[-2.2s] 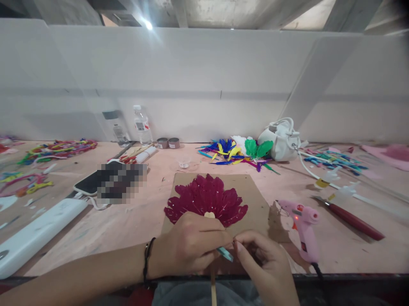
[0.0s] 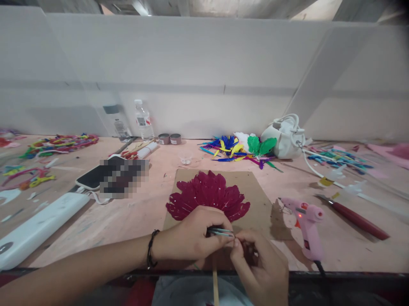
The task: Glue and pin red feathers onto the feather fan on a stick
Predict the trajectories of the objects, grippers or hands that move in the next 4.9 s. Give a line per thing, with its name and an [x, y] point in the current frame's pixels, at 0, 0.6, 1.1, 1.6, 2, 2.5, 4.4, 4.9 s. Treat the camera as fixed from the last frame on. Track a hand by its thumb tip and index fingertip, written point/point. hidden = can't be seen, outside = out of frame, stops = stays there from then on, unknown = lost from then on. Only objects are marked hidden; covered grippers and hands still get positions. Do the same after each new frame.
light blue tweezers: [221, 232] [221, 230] [216, 223] [214, 216] [216, 221] [221, 214] [227, 216] [216, 222]
left hand: [237, 239]/[233, 244] [233, 238]/[233, 240] [230, 232]/[230, 235] [233, 223]/[226, 232] [236, 232]/[230, 240] [233, 222]/[236, 227] [228, 217]/[233, 220] [226, 214]/[227, 213]

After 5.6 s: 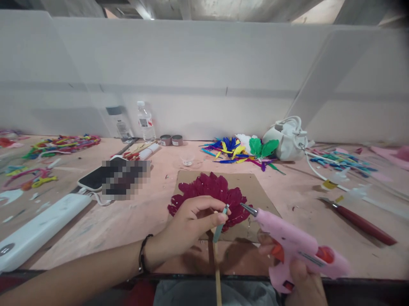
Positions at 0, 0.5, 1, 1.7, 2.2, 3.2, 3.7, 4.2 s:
light blue tweezers: [220, 224] [222, 228] [223, 228] [223, 228] [223, 229] [211, 223] [206, 212] [197, 183]
pink hot glue gun: [297, 247] [290, 246] [288, 247] [285, 246] [285, 245] [336, 221] [322, 222] [322, 222]
left hand: [228, 216]/[228, 217] [230, 219]/[231, 221] [231, 221]/[233, 221] [231, 221]/[234, 223] [232, 221]/[233, 222] [226, 212]/[223, 215] [215, 198]/[210, 200] [202, 180]/[196, 184]
right hand: [280, 254]/[275, 257] [286, 256]/[267, 253] [283, 263]/[273, 262] [282, 261]/[269, 262] [279, 261]/[272, 258] [318, 219]/[331, 246] [312, 224]/[319, 235] unknown

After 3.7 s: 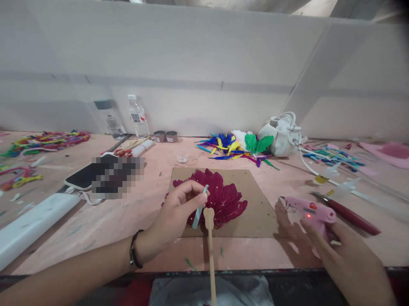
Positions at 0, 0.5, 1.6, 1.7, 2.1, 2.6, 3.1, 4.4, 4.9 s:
light blue tweezers: [199, 210] [191, 180] hidden hidden hidden hidden hidden hidden hidden
left hand: [209, 195]/[204, 197] [196, 177]/[190, 181] [206, 168]/[207, 171] [206, 169]/[208, 172] [205, 170]/[207, 173] stops

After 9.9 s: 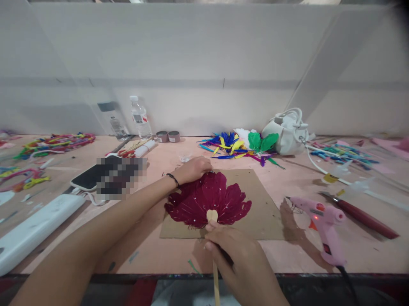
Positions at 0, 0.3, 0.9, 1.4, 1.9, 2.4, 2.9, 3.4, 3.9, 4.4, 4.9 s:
light blue tweezers: hidden hidden hidden hidden hidden [187, 134] [182, 156] [182, 156] [182, 152] [180, 149] [179, 148]
left hand: [209, 169]/[207, 175] [208, 169]/[207, 175] [208, 169]/[207, 175] [208, 169]/[207, 175] [209, 170]/[210, 174] [189, 137]/[191, 137] [181, 157]/[183, 157] [180, 157]/[181, 159] [181, 154]/[183, 156] [180, 153]/[182, 155] [188, 150]/[186, 145]

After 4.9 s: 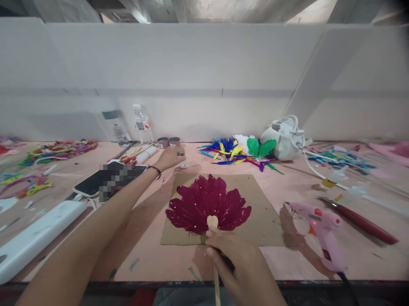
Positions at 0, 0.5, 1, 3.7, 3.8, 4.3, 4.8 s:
light blue tweezers: [180, 154] [180, 153] [181, 152] [185, 155] [185, 155] [183, 152] [164, 147]
left hand: [188, 156]/[187, 151] [186, 157]/[186, 157] [184, 156]/[186, 156] [187, 155]/[191, 157] [187, 154]/[190, 155] [186, 152]/[189, 154] [171, 153]/[166, 155]
right hand: [214, 251]/[202, 247] [217, 179]/[213, 183] [185, 153]/[188, 151] unknown

